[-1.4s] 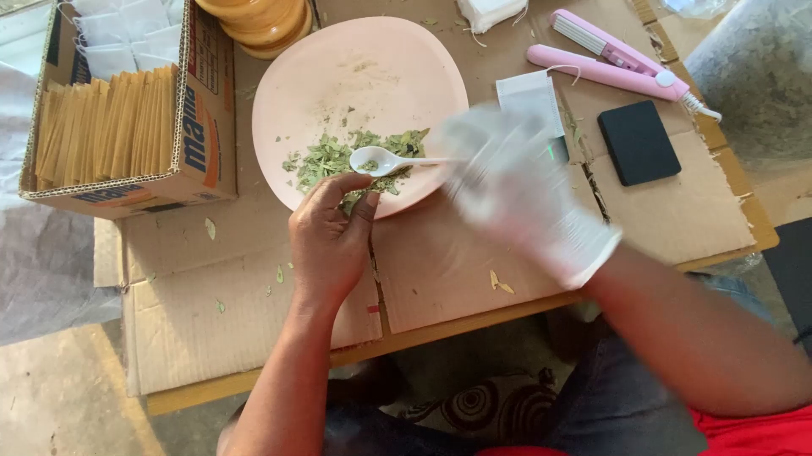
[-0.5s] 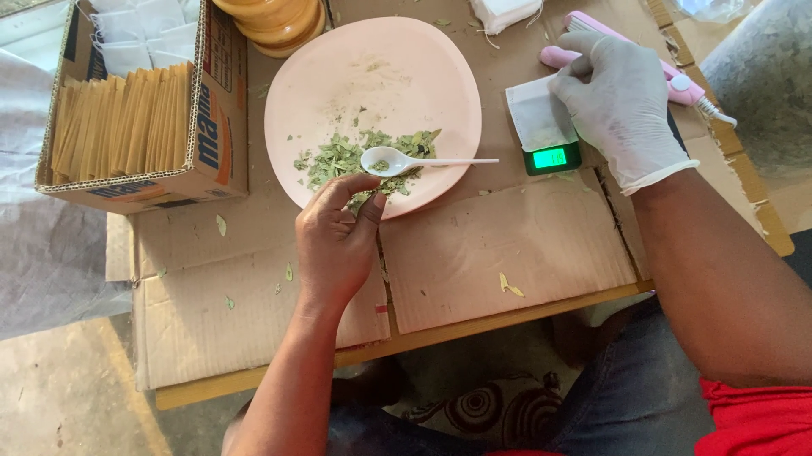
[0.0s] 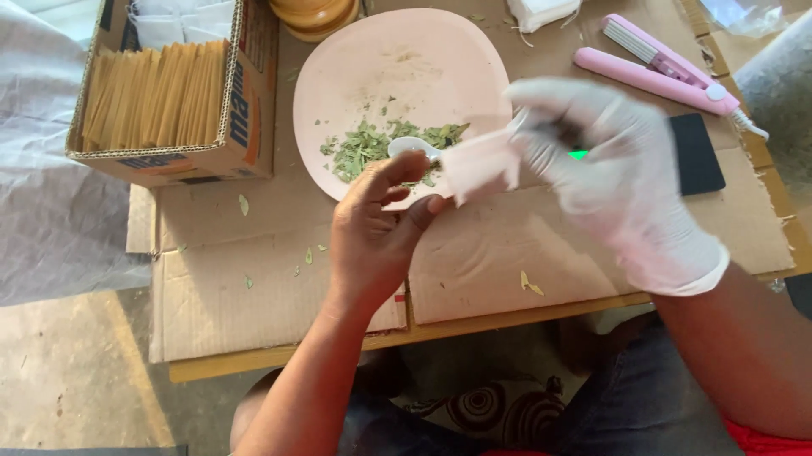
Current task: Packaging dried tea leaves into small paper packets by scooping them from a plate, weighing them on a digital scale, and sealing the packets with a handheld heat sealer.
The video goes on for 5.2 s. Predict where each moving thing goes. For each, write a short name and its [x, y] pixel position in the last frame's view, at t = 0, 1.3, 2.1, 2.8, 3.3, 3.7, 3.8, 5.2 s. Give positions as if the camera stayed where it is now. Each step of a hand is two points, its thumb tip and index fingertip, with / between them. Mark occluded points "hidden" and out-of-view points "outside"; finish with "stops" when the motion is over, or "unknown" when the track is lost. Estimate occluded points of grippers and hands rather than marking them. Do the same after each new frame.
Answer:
white tea bag: [480, 166] [467, 198] [578, 106] [573, 111] stops
left hand: [439, 201]/[422, 159] [439, 216]/[430, 193] [428, 207]/[425, 193] [429, 208]/[426, 195] [427, 207]/[424, 194] [429, 208]/[426, 196] stops
right hand: [512, 132]/[505, 96] [489, 198]/[466, 153] [608, 98]/[583, 58] [642, 84]/[644, 96] [653, 60]/[626, 43] [651, 60]/[622, 38] [651, 63]/[622, 38] [651, 65]/[625, 48]

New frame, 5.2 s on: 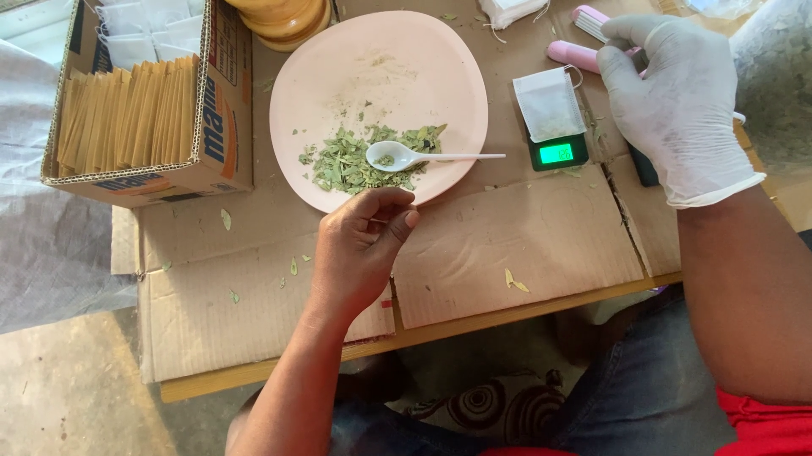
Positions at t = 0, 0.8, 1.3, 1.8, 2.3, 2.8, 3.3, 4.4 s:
white tea bag: [548, 105] [548, 105] [548, 105] [548, 104] [541, 104] [426, 204] [387, 193] [403, 207]
pink handheld heat sealer: [594, 47] [594, 47] [594, 47] [594, 47] [594, 47] [594, 47] [594, 47] [449, 181]
left hand: [412, 214]/[410, 203] [414, 216]/[412, 204] [413, 214]/[411, 203] [377, 200]/[376, 188] [367, 197]/[362, 181] [415, 210]/[403, 189] [374, 192]/[371, 179] [390, 196]/[384, 178]
right hand: [622, 55]/[595, 39] [618, 52]/[587, 46] [613, 67]/[576, 34] [570, 69]/[560, 49] [573, 63]/[549, 44] [447, 183]/[438, 143] [616, 54]/[631, 26] [471, 209]/[446, 137]

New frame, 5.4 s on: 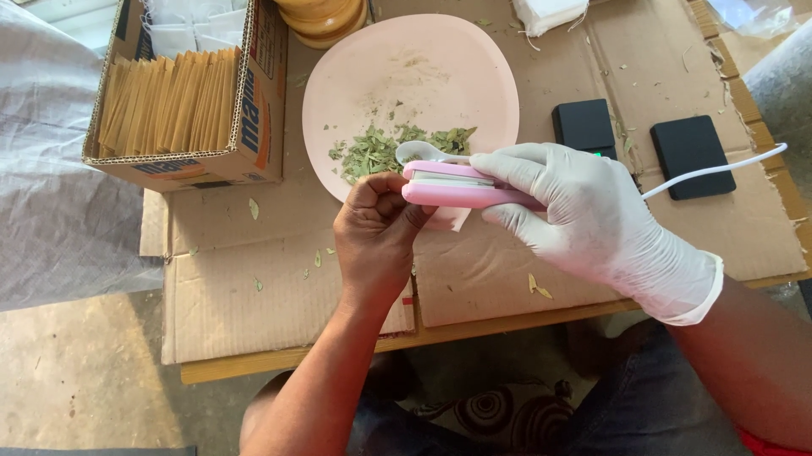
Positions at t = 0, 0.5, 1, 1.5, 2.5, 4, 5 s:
left hand: [430, 199]/[411, 187] [431, 200]/[404, 192] [434, 202]/[406, 194] [433, 203]/[404, 194] [436, 202]/[414, 172] [443, 211]/[419, 166] [442, 211]/[418, 167]

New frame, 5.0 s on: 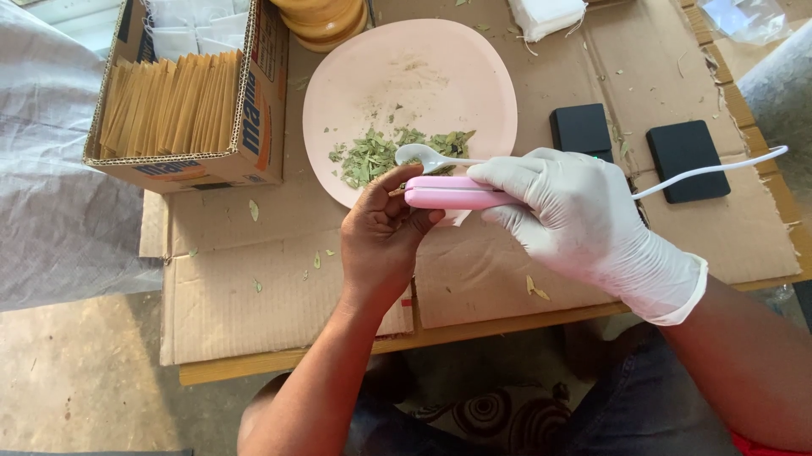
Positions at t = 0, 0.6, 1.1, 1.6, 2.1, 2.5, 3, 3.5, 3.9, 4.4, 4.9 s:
white tea bag: [450, 215] [450, 215] [451, 215] [450, 216] [428, 206] [416, 208] [405, 214] [406, 215] [407, 213] [415, 229] [415, 229]
pink handheld heat sealer: [485, 193] [484, 193] [485, 194] [484, 195] [645, 43] [637, 67] [641, 78] stops
left hand: [440, 213]/[417, 169] [440, 213]/[417, 169] [439, 214]/[418, 169] [438, 209]/[417, 169] [423, 201]/[406, 169] [413, 207]/[401, 174] [389, 209]/[385, 172] [386, 204]/[385, 171] [395, 195]/[384, 165] [398, 180]/[393, 160] [392, 180]/[385, 160]
right hand: [487, 209]/[476, 168] [487, 209]/[475, 168] [487, 210]/[474, 168] [487, 212]/[473, 168] [636, 68]/[648, 43] [629, 90]/[647, 82] [581, 90]/[577, 77] [465, 178]/[457, 155] [461, 185]/[458, 155] [598, 23]/[626, 11] [591, 37]/[630, 25]

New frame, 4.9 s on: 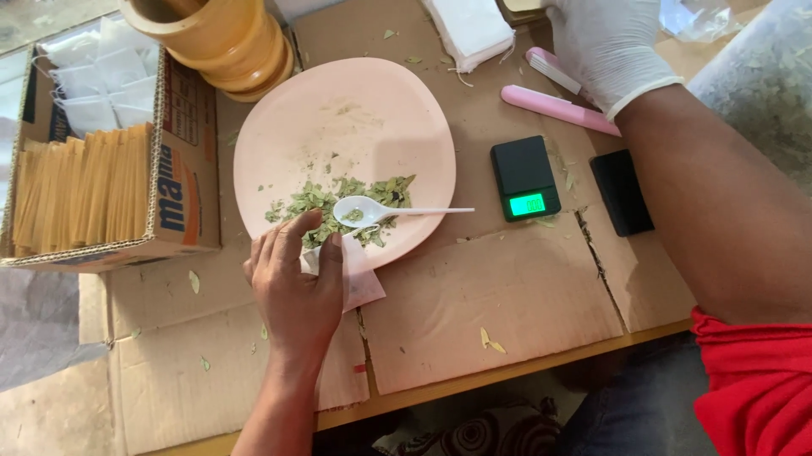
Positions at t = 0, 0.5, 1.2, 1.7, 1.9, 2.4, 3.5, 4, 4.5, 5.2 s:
brown paper packet: hidden hidden [330, 251] [336, 265] [336, 268] [337, 281] [333, 288] [335, 304] [328, 308] [331, 340]
left hand: [333, 238]/[322, 219] [316, 238]/[304, 219] [302, 260]/[291, 253] [332, 265]/[304, 243] [344, 271]/[305, 244] [338, 271]/[314, 253] [337, 278]/[317, 252] [320, 276]/[324, 277] [307, 287]/[319, 296] [311, 306]/[324, 313]

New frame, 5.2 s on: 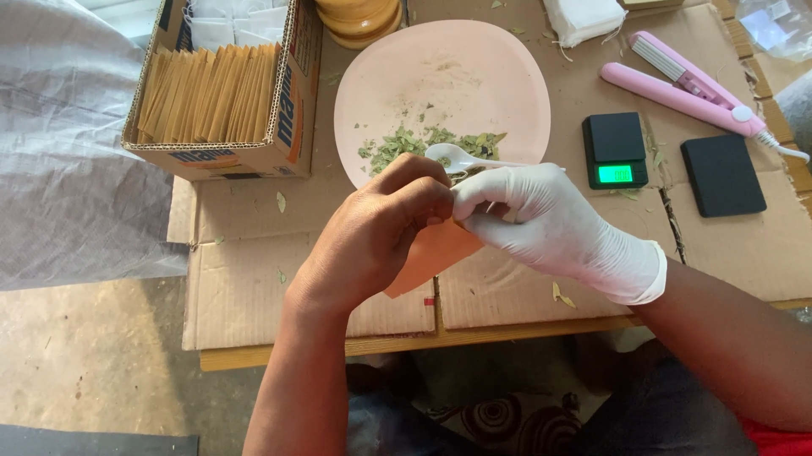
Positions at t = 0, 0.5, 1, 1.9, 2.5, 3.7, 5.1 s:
brown paper packet: [433, 248] [429, 247] [444, 210] [455, 183] [461, 182] [436, 225] [431, 205]
left hand: [421, 214]/[440, 216] [418, 214]/[434, 219] [418, 221]/[444, 157] [415, 189]/[423, 175] [413, 179]/[407, 178] [439, 291]/[427, 155] [433, 241]/[430, 158]
right hand: [464, 214]/[451, 220] [462, 237]/[425, 233] [466, 200]/[447, 191] [461, 196]/[441, 179] [462, 202]/[435, 170] [513, 205]/[448, 143] [461, 221]/[467, 226]

